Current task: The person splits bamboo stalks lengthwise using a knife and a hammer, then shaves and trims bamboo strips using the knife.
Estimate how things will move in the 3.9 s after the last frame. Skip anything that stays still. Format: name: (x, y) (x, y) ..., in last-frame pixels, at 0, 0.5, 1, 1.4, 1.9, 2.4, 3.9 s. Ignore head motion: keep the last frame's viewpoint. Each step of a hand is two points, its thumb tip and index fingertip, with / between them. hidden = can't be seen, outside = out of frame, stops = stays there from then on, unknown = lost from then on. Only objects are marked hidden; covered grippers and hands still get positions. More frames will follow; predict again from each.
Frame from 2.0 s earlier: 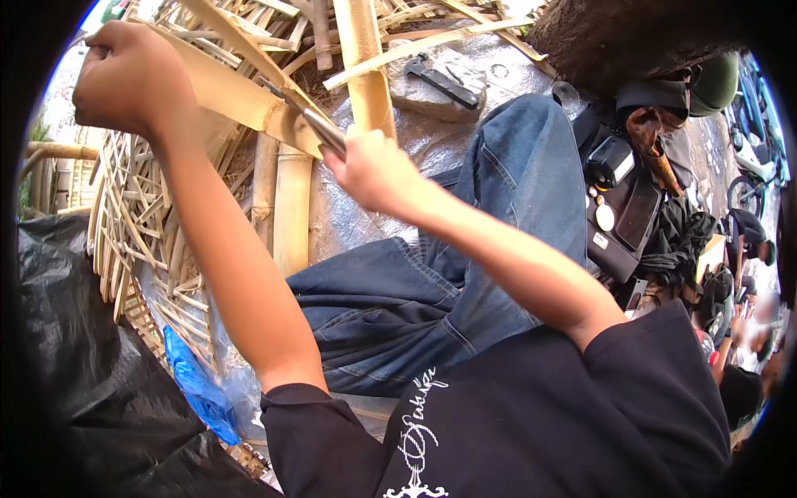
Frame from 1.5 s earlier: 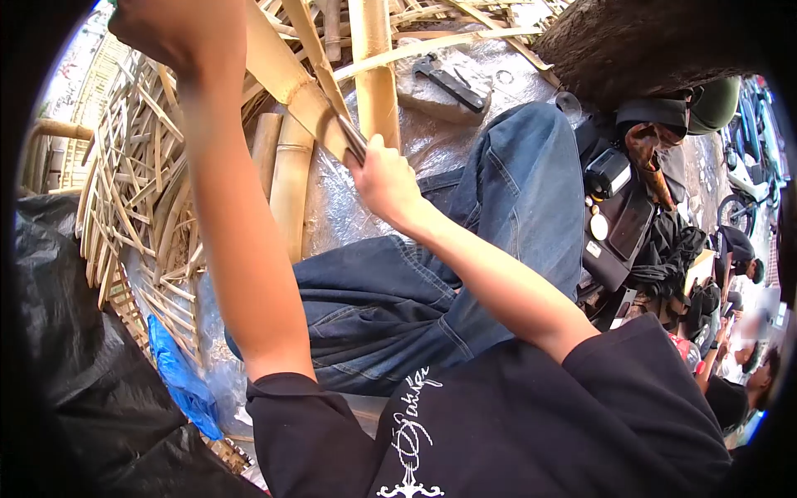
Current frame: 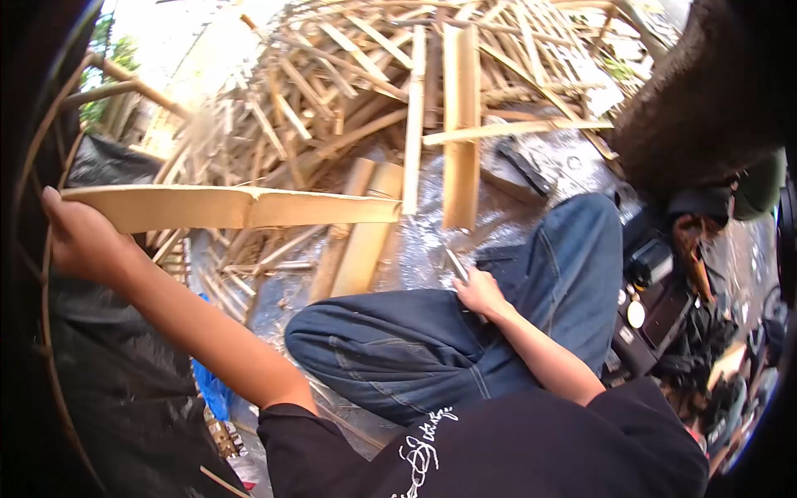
metal-handled knife: (457, 266) (464, 298) (464, 298) (464, 298) (464, 298) (464, 298) (478, 291)
wide split bamboo slab: (243, 207) (195, 261) (258, 400) (260, 217) (296, 201) (287, 292) (317, 200)
narrow bamboo strip: (415, 121) (402, 111) (428, 103) (439, 133) (439, 133) (437, 136) (503, 137)
right hand: (454, 280)/(465, 275) (390, 166)/(393, 163) (414, 196)/(425, 169) (405, 294)/(397, 258) (385, 254)/(389, 231) (419, 213)/(445, 203) (465, 288)/(471, 290)

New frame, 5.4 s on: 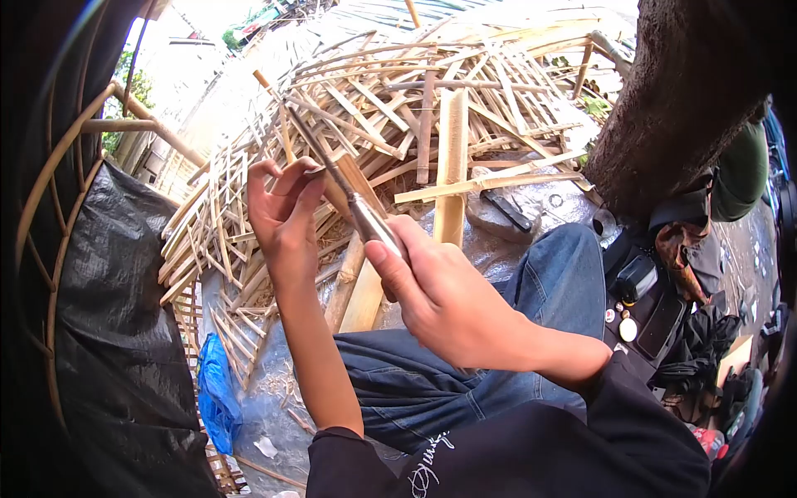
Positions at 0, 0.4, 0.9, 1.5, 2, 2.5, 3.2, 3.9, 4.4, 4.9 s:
metal-handled knife: (359, 209) (352, 206) (289, 218) (225, 238) (248, 206) (297, 175) (322, 188) (383, 216) (380, 259) (383, 206)
black multi-tool hammer: (506, 209) (506, 209) (506, 209) (498, 201) (510, 238) (540, 238) (462, 159) (398, 134) (394, 162) (407, 112)
wide split bamboo slab: (349, 189) (335, 178) (353, 217) (292, 241) (354, 224) (372, 172) (388, 195) hidden hidden (437, 241)
left hand: (313, 183)/(277, 171) (302, 234)/(305, 225) (331, 323)/(318, 307) (227, 303)/(240, 322) (255, 279)/(255, 293) (296, 241)/(283, 266) (308, 270)/(293, 293) (437, 449)/(421, 451) outside/(486, 497) (424, 493)/outside
right hand: (376, 251)/(388, 252) (347, 239)/(365, 247) (281, 264)/(324, 257) (500, 215)/(513, 199) (507, 231)/(502, 240) (543, 237)/(533, 244) (423, 220)/(431, 193) (353, 167)/(383, 178) (347, 169)/(365, 195) (372, 166)/(398, 165)

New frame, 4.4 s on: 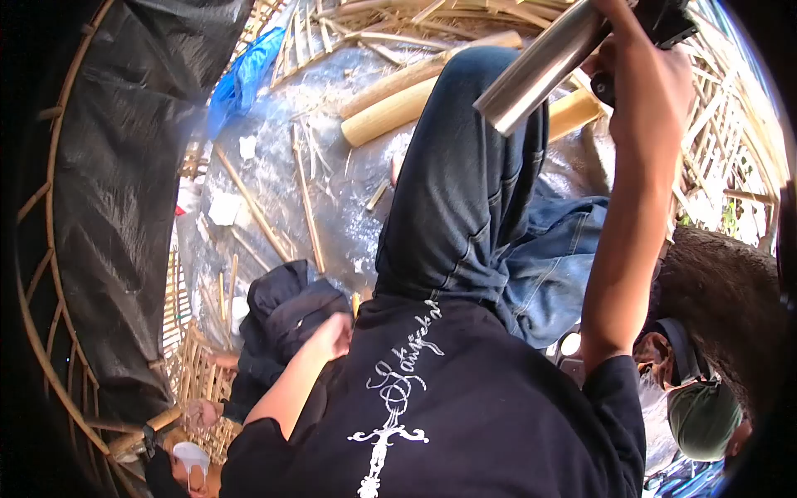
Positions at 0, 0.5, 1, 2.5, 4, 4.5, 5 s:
metal-handled knife: (548, 65) (596, 39) outside outside outside outside outside
black multi-tool hammer: (654, 31) hidden hidden hidden hidden hidden (684, 31)
wide split bamboo slab: hidden (602, 114) (639, 1) outside outside outside outside
left hand: (358, 328)/(367, 332) (333, 282)/(330, 291) (487, 58)/(487, 0) outside outside outside outside
right hand: outside/(598, 15) (617, 9)/(632, 36) outside/(581, 8) unknown

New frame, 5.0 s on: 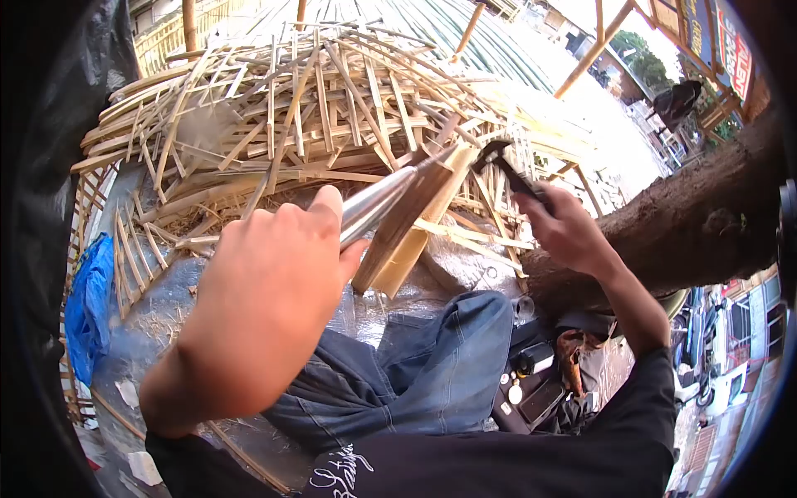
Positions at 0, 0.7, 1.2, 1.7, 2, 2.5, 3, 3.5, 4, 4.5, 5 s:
metal-handled knife: (384, 195) (375, 211) (357, 221) (360, 228) (337, 218) (326, 230) (330, 236) (334, 237) (329, 239) (348, 256) (347, 250)
black multi-tool hammer: (517, 178) (482, 193) (483, 198) (576, 146) (479, 201) (476, 210) (539, 186) (580, 183) (432, 223) (466, 218) (514, 187)
wide split bamboo slab: (401, 222) (405, 217) (396, 213) (403, 208) (392, 208) (389, 205) (386, 209) (385, 213) (367, 219) (390, 225) (390, 223)
left hand: (359, 250)/(315, 235) (353, 256)/(319, 231) (332, 264)/(305, 238) (333, 268)/(314, 250) (296, 252)/(283, 242) (271, 256)/(262, 250) (274, 266)/(265, 257) (275, 264)/(274, 253) (277, 266)/(273, 256) (299, 279)/(296, 271) (294, 276)/(292, 270)
right hand: (526, 194)/(525, 198) (504, 210)/(500, 210) (490, 216)/(487, 212) (566, 171)/(549, 182) (485, 221)/(480, 226) (484, 240)/(480, 249) (531, 213)/(513, 237) (519, 206)/(503, 235) (470, 221)/(468, 238) (466, 225)/(469, 244) (507, 210)/(497, 228)

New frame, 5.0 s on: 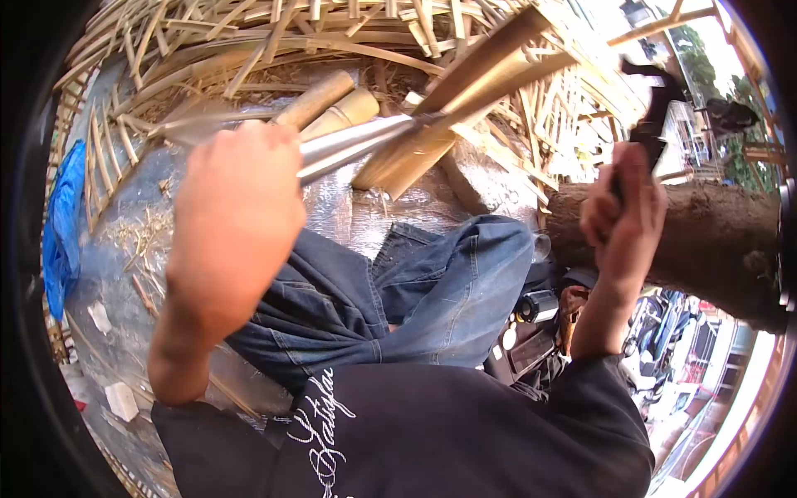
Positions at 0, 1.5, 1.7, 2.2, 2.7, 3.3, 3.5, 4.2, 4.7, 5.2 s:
metal-handled knife: (371, 136) (319, 162) (332, 160) (390, 219) (377, 208) hidden (397, 80) (342, 80) (343, 107) (334, 107)
black multi-tool hammer: (648, 124) (420, 176) (482, 163) (495, 175) (458, 156) (552, 16) (482, 103) (602, 126) (530, 91) (490, 105)
wide split bamboo slab: (451, 106) (377, 111) (385, 104) (440, 140) (446, 103) outside (467, 12) (416, 59) (406, 62) (413, 51)
left hand: (276, 172)/(274, 162) (259, 202)/(253, 193) (286, 198)/(281, 196) (400, 256)/(384, 263) (390, 254)/(368, 262) unknown
right hand: (632, 150)/(604, 166) (427, 183)/(441, 196) (476, 177)/(481, 200) (491, 184)/(501, 187) (426, 187)/(439, 172) (491, 35)/(520, 25) (435, 110)/(461, 103) (596, 141)/(563, 147) (544, 120)/(523, 138) (510, 117)/(500, 136)

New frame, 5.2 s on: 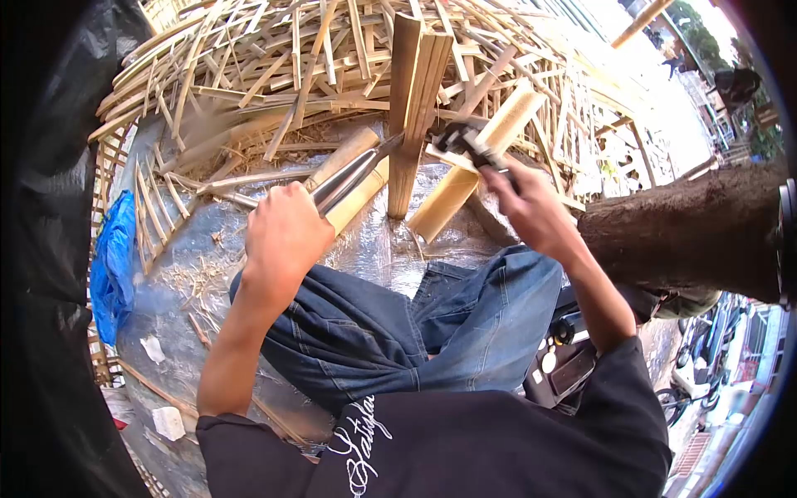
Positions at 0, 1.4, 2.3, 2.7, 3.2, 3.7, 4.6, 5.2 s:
metal-handled knife: (355, 172) (367, 168) (357, 167) (350, 153) (343, 132) (378, 150) (352, 182) (337, 175)
black multi-tool hammer: (479, 152) (533, 158) (494, 147) (480, 126) (507, 127) (537, 124) (559, 139) (462, 181)
wide split bamboo slab: (411, 115) (429, 121) (416, 113) (401, 108) (388, 100) (426, 97) (429, 135) (404, 125)
left hand: (307, 215)/(295, 209) (312, 206)/(303, 200) (309, 204)/(301, 195) (303, 189)/(296, 182) (300, 164)/(294, 158) (357, 182)/(341, 167) (307, 206)/(298, 195) (292, 216)/(285, 198)
right hand: (496, 161)/(495, 177) (508, 159)/(510, 177) (504, 164)/(508, 181) (487, 138)/(493, 162) (507, 136)/(509, 163) (535, 135)/(519, 159) (559, 172)/(539, 189) (480, 201)/(483, 214)

